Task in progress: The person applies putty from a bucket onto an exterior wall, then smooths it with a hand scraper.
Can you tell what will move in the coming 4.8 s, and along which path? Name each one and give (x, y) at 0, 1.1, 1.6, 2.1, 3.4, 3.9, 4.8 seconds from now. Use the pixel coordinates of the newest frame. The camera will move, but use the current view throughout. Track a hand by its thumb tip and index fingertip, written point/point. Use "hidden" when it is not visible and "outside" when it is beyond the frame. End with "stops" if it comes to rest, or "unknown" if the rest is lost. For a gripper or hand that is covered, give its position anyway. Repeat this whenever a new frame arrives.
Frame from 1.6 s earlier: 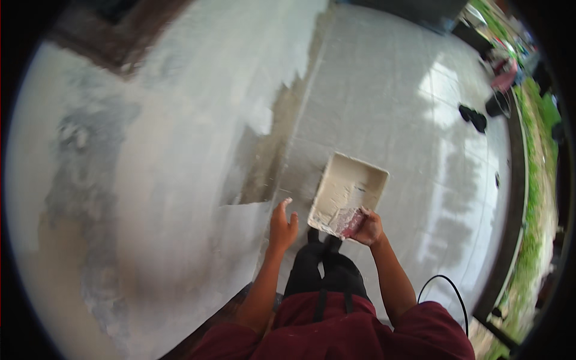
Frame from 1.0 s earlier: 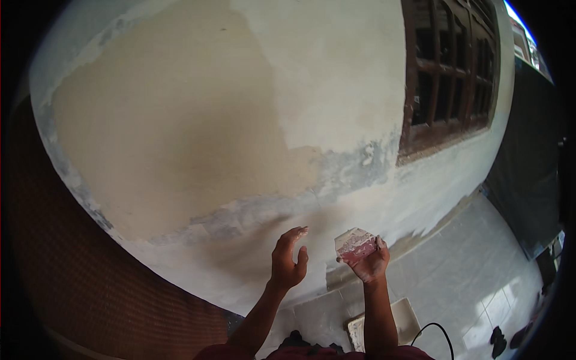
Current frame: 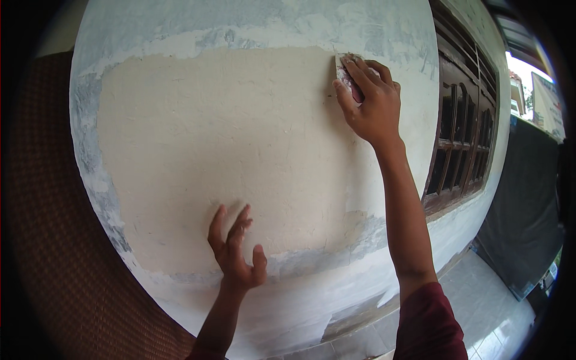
putty-covered red hand scraper: (350, 77) (343, 76) (344, 87) (344, 97) (349, 101) (350, 97) (345, 74)
left hand: (258, 244)/(248, 221) (282, 46)/(276, 11) (290, 81)/(288, 42) (296, 108)/(292, 62) (300, 131)/(308, 85) (305, 137)/(313, 90) (309, 149)/(309, 96)
right hand: (338, 86)/(347, 63) (332, 87)/(342, 65) (332, 101)/(343, 75) (333, 111)/(343, 87) (339, 115)/(345, 87) (337, 108)/(348, 84) (335, 87)/(347, 66)

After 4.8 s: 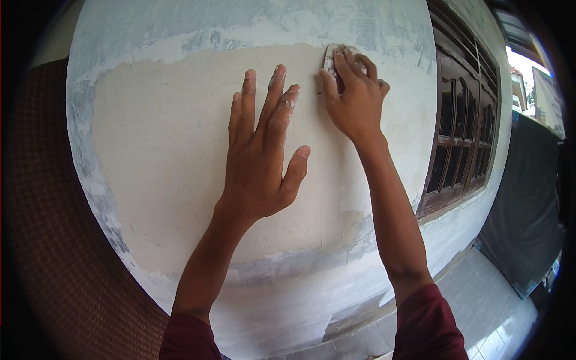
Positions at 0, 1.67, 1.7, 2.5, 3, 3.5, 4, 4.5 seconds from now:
putty-covered red hand scraper: (336, 68) (423, 331) (421, 339) outside outside outside outside outside
left hand: (296, 148)/(292, 93) (406, 318)/(411, 298) (406, 326)/(411, 307) outside outside outside outside outside/(380, 350)
right hand: (325, 83)/(337, 60) (436, 332)/(429, 320) (431, 342)/(425, 331) outside outside outside outside outside

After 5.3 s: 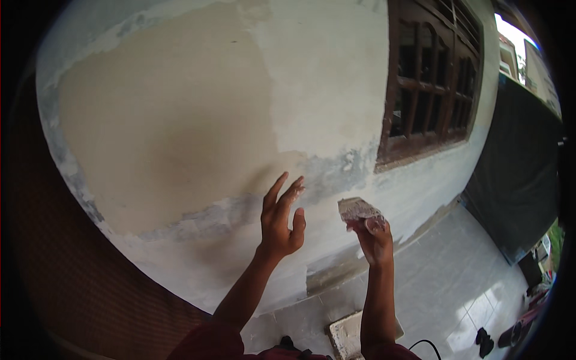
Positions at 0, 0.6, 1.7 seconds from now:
putty-covered red hand scraper: (358, 211) (271, 38) (279, 30)
left hand: (300, 207)/(300, 189) (215, 147)/(214, 128) (205, 144)/(200, 120)
right hand: (369, 224)/(359, 205) (283, 58)/(264, 32) (284, 50)/(268, 26)

